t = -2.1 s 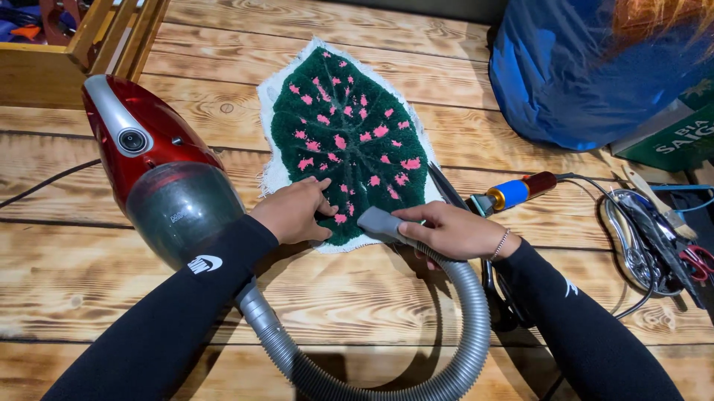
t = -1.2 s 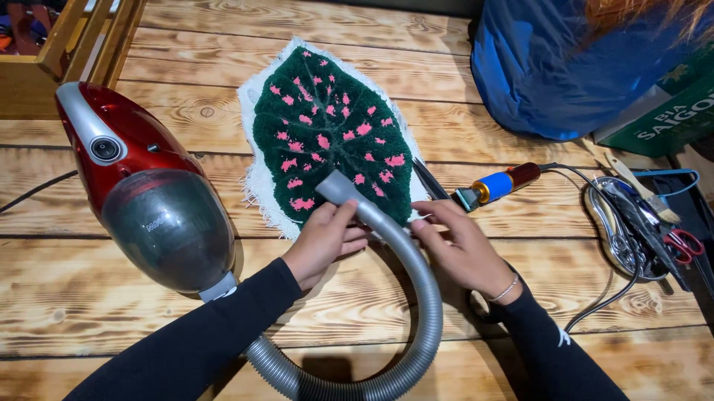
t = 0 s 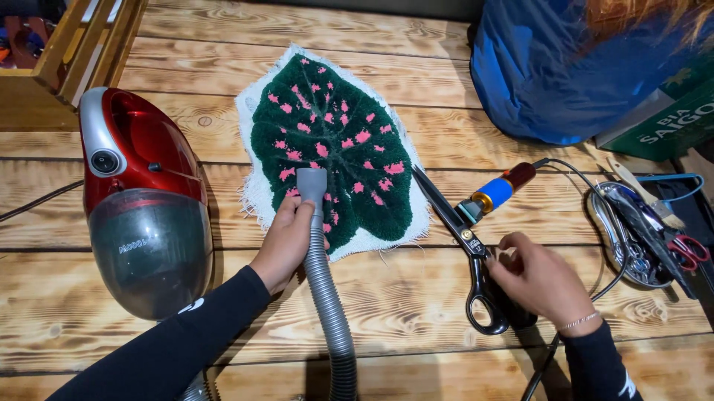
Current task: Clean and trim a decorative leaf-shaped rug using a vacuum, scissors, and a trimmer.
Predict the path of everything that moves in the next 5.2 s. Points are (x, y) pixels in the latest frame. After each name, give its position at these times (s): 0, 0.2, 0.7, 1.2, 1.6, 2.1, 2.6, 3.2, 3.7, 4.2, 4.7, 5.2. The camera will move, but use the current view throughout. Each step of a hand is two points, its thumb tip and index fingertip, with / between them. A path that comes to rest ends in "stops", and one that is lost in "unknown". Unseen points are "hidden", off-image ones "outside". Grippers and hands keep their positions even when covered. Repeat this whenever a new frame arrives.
grey vacuum hose with nozzle: (311, 188) (355, 192) (381, 199) (401, 204) (397, 206) (399, 204) (415, 215) (409, 211) (411, 214) (413, 200) (384, 192) (412, 186)
large black scissors: (471, 243) (470, 243) (477, 248) (487, 255) (501, 247) (501, 248) (495, 247) (494, 245) (508, 222) (506, 223) (568, 224) outside
left hand: (311, 202)/(315, 206) (348, 206)/(350, 210) (381, 221)/(376, 205) (395, 222)/(398, 206) (393, 223)/(402, 211) (393, 221)/(403, 212) (403, 229)/(416, 223) (400, 224)/(410, 216) (404, 224)/(403, 236) (408, 205)/(403, 223) (385, 201)/(386, 215) (417, 196)/(419, 202)
right hand: (489, 256)/(509, 252) (484, 293)/(502, 257) (485, 310)/(505, 274) (514, 337)/(508, 272) (522, 320)/(520, 259) (523, 318)/(518, 259) (543, 315)/(504, 265) (512, 307)/(505, 253) (524, 283)/(540, 226) (543, 265)/(542, 219) (577, 283)/(598, 230) outside

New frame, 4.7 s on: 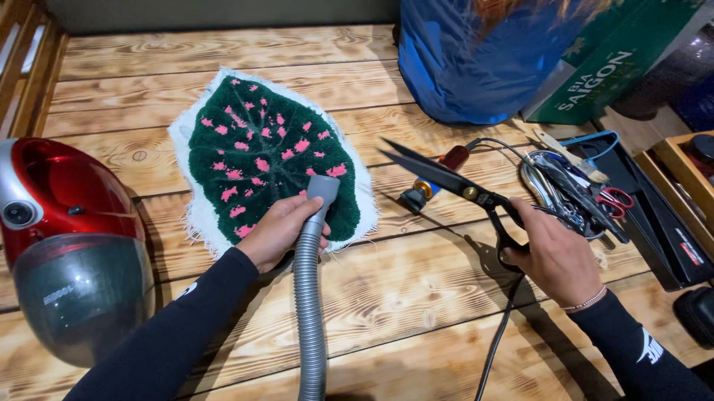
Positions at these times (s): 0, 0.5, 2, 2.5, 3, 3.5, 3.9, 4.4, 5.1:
grey vacuum hose with nozzle: (321, 194) (348, 184) (329, 193) (378, 206) (375, 205) (380, 225) (391, 237) (400, 220) (351, 180)
large black scissors: (480, 197) (675, 202) (631, 222) stops
red and blue electric trimmer: (436, 177) (436, 177) (436, 171) (420, 166) (424, 171) (422, 186) (425, 189) (417, 180) (416, 153)
left hand: (323, 202)/(328, 215) (352, 193)/(358, 198) (326, 202)/(323, 214) (384, 220)/(361, 235) (376, 217)/(364, 227) (374, 234)/(371, 231) (377, 250)/(384, 249) (389, 243)/(396, 238) (356, 206)/(364, 207)
right hand: (509, 251)/(515, 199) (651, 241)/(691, 218) (440, 155)/(441, 171) (422, 161)/(432, 151) (431, 164)/(439, 156) (424, 182)/(419, 162) (430, 175)/(404, 169) (423, 157)/(395, 173) (437, 141)/(422, 146)

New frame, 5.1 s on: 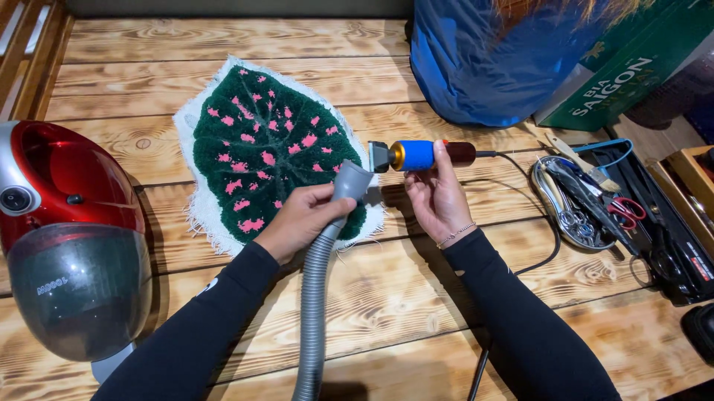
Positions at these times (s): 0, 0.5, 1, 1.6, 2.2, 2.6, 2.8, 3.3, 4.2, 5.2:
grey vacuum hose with nozzle: (350, 184) (254, 189) (264, 191) (270, 189) (273, 190) (285, 188) (277, 186) (285, 215) (288, 188) (273, 204)
green and pink leaf-shaped rug: (278, 159) (273, 158) (272, 157) (280, 155) (297, 163) (323, 173) (325, 174) (316, 167) stops
red and blue electric trimmer: (421, 155) (386, 155) (380, 176) (392, 183) (396, 215) (409, 244) (429, 217) (374, 150) (345, 129) (335, 128)
left hand: (355, 212)/(363, 212) (262, 200)/(259, 212) (270, 202)/(260, 211) (279, 204)/(265, 214) (283, 206)/(266, 216) (291, 205)/(278, 204) (286, 204)/(272, 197) (285, 228)/(277, 225) (283, 196)/(272, 194) (263, 211)/(255, 216)
right hand: (444, 143)/(427, 148) (402, 136)/(378, 150) (394, 154)/(368, 170) (408, 163)/(378, 177) (415, 192)/(383, 205) (428, 220)/(400, 231) (448, 193)/(429, 214) (390, 124)/(369, 144) (328, 128)/(340, 128) (315, 135)/(330, 123)

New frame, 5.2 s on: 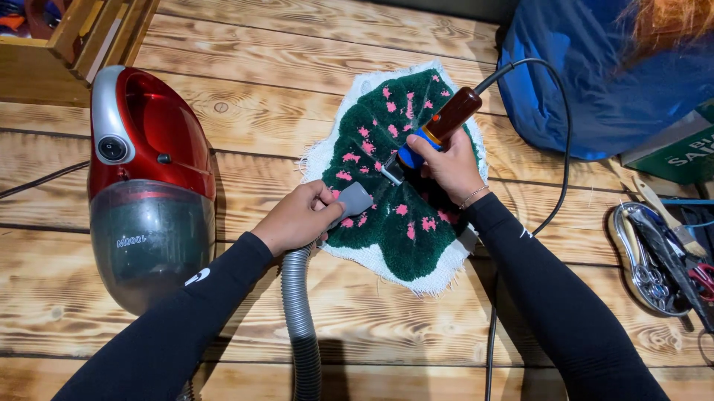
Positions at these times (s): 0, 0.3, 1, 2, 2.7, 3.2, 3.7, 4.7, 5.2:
red and blue electric trimmer: (431, 135) (427, 135) (428, 136) (419, 142) (422, 145) (426, 149) (424, 154) (421, 154) (414, 161)
right hand: (410, 139)/(424, 128) (407, 141)/(420, 130) (414, 143)/(425, 130) (410, 152)/(416, 139) (413, 156)/(417, 141) (420, 158)/(426, 146) (419, 162)/(422, 149) (415, 162)/(418, 151) (412, 168)/(411, 158)

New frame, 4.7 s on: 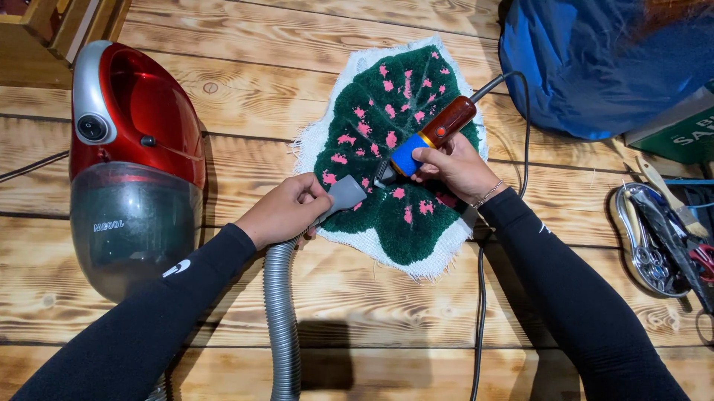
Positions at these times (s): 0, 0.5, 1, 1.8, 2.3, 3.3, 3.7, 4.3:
red and blue electric trimmer: (423, 143) (415, 150) (425, 148) (420, 151) (421, 151) (427, 125) (420, 131) (422, 129)
right hand: (417, 151)/(419, 140) (412, 157)/(412, 147) (417, 157)/(420, 146) (416, 156)/(415, 149) (413, 158)/(419, 149) (417, 126)/(433, 115) (409, 133)/(425, 119) (410, 129)/(428, 115)

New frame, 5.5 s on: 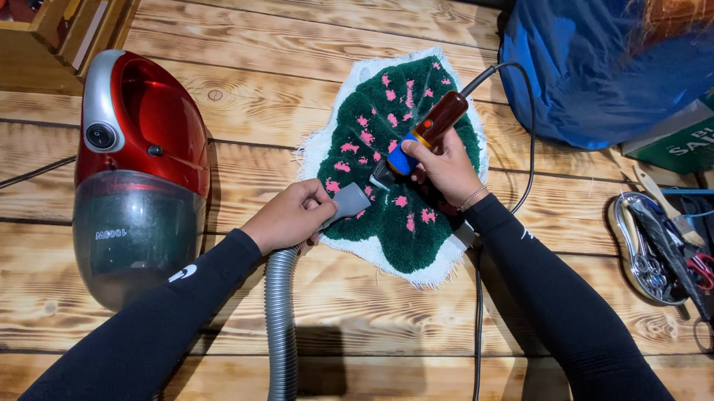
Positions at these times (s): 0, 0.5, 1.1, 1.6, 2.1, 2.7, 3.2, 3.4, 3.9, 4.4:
grey vacuum hose with nozzle: (348, 202) (343, 207) (338, 213) (337, 213) (366, 206) (338, 216) (338, 216) (337, 215) (347, 210) (350, 214)
red and blue electric trimmer: (416, 141) (412, 150) (408, 152) (403, 160) (429, 146) (412, 155) (406, 161) (406, 163) (427, 152) (429, 156)
left hand: (336, 209)/(324, 214) (331, 214)/(320, 218) (324, 219)/(313, 224) (323, 220)/(312, 225) (354, 211)/(342, 215) (324, 223)/(314, 228) (322, 222)/(312, 227) (321, 222)/(311, 227) (334, 217)/(324, 223) (341, 219)/(328, 221)
right hand: (406, 145)/(418, 131) (404, 150)/(411, 140) (400, 152)/(409, 139) (395, 161)/(400, 149) (422, 141)/(432, 140) (405, 155)/(416, 143) (396, 163)/(405, 150) (396, 166)/(405, 151) (419, 151)/(427, 148) (424, 160)/(429, 154)

